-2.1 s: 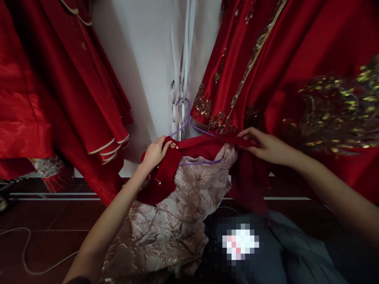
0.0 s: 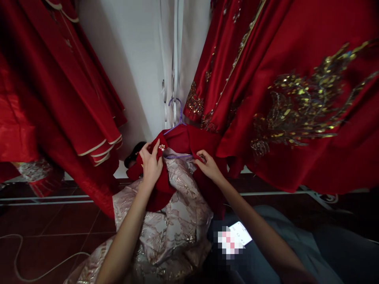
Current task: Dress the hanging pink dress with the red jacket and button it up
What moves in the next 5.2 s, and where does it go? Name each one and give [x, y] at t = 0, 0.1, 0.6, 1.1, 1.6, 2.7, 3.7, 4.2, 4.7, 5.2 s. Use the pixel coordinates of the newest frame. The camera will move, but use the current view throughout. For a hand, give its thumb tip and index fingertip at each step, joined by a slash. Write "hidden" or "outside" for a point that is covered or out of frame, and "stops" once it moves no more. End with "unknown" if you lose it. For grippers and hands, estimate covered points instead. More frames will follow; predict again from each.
red jacket with flower buttons: [178, 158] [178, 158] [180, 157] [180, 160] [178, 158] [176, 164] [176, 162] [177, 162] [177, 169] [178, 172]
left hand: [158, 157]/[160, 142] [159, 157]/[161, 143] [168, 155]/[172, 145] [175, 157]/[175, 148] [176, 168]/[173, 164] [178, 168]/[177, 168] [156, 191]/[150, 179] [164, 189]/[155, 180] [155, 204]/[162, 200] [191, 184]/[190, 183]
right hand: [194, 160]/[197, 158] [195, 162]/[198, 160] [187, 166]/[189, 164] [188, 166]/[189, 164] [183, 164]/[185, 162] [182, 165]/[178, 158] [190, 179]/[191, 171] [199, 176]/[196, 175] [208, 174]/[204, 178] [196, 176]/[191, 179]

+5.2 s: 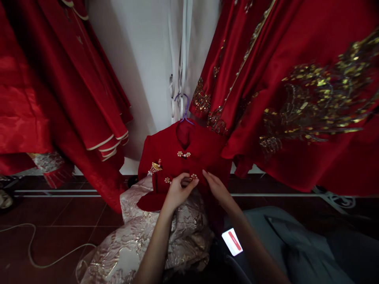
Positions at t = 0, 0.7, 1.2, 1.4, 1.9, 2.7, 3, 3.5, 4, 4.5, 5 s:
left hand: [197, 178]/[196, 179] [181, 173]/[183, 174] [176, 173]/[174, 171] [165, 168]/[158, 163] [162, 166]/[159, 161] [163, 166]/[162, 163] [165, 168]/[160, 163] [176, 187]/[175, 181] [169, 186]/[171, 180] [171, 180]/[171, 178] [170, 181]/[169, 178]
right hand: [202, 171]/[197, 175] [184, 177]/[183, 170] [182, 177]/[187, 175] [182, 177]/[189, 170] [167, 163]/[167, 157] [168, 163]/[166, 161] [176, 162]/[169, 161] [189, 189]/[190, 183] [186, 185]/[191, 185] [178, 174]/[180, 171] [175, 177]/[175, 173]

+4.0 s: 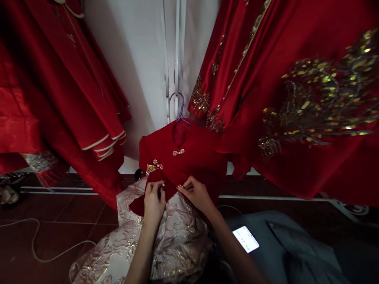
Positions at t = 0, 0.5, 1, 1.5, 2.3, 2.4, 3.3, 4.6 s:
right hand: [179, 189]/[184, 188] [170, 177]/[173, 173] [169, 179]/[168, 176] [167, 184]/[162, 178] [169, 183]/[165, 174] [169, 183]/[164, 174] [173, 182]/[169, 179] [172, 184]/[171, 184]

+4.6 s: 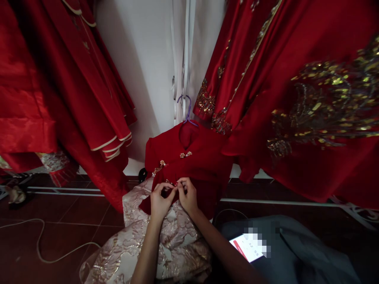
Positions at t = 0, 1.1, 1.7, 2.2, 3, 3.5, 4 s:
red jacket with flower buttons: [187, 168] [187, 167] [190, 170] [189, 157] [151, 185] stops
pink brocade dress: [166, 234] [166, 234] [166, 234] [166, 234] [184, 212] [185, 210] [183, 217]
left hand: [175, 190]/[174, 188] [179, 161]/[180, 164] [191, 157]/[190, 158] [158, 145]/[158, 130] [151, 163]/[150, 159] [155, 141]/[153, 149] [171, 157]/[172, 157]
right hand: [180, 185]/[178, 185] [184, 195]/[191, 195] [196, 178]/[196, 179] [194, 140]/[212, 137] [226, 141]/[222, 143] [237, 139]/[233, 138] [228, 165]/[225, 164]

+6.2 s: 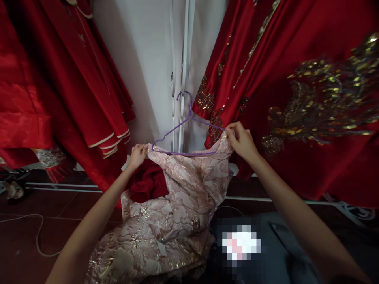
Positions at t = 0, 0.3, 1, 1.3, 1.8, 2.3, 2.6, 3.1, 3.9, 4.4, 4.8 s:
red jacket with flower buttons: [148, 181] [148, 181] [148, 181] [148, 181] [148, 181] [145, 176] [154, 167] [155, 168] [158, 165] [165, 158] [167, 153]
pink brocade dress: [178, 213] [176, 213] [176, 212] [176, 211] [177, 211] [176, 210] [178, 212] [167, 227] stops
right hand: [227, 130]/[225, 130] [227, 131]/[225, 130] [225, 131]/[225, 132] [225, 132]/[225, 132] [221, 134]/[222, 135] [222, 134]/[222, 135] [220, 141]/[222, 142] [206, 139]/[211, 147] [182, 148]/[182, 142] [241, 130]/[235, 125] [231, 145]/[227, 143]

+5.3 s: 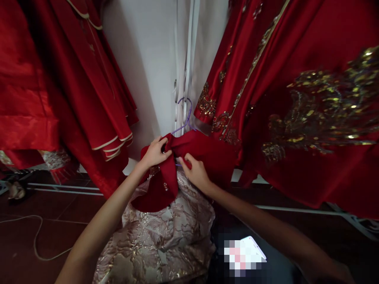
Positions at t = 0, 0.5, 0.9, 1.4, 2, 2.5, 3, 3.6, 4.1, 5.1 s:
red jacket with flower buttons: [187, 158] [188, 162] [186, 165] [186, 168] stops
left hand: [171, 150]/[169, 149] [182, 165]/[181, 159] [182, 171]/[176, 165] [183, 173]/[184, 170] [185, 170]/[184, 172] [192, 175]/[194, 172] [191, 187]/[197, 170] [190, 206]/[194, 186] [175, 180]/[178, 177] [169, 179]/[171, 171]
right hand: [185, 157]/[188, 162] [198, 162]/[200, 160] [191, 168]/[191, 162] [189, 167]/[188, 162] [189, 168]/[188, 161] [194, 167]/[196, 158] [194, 179]/[197, 158] [197, 191]/[196, 183] [186, 179]/[183, 171] [173, 178]/[176, 171]

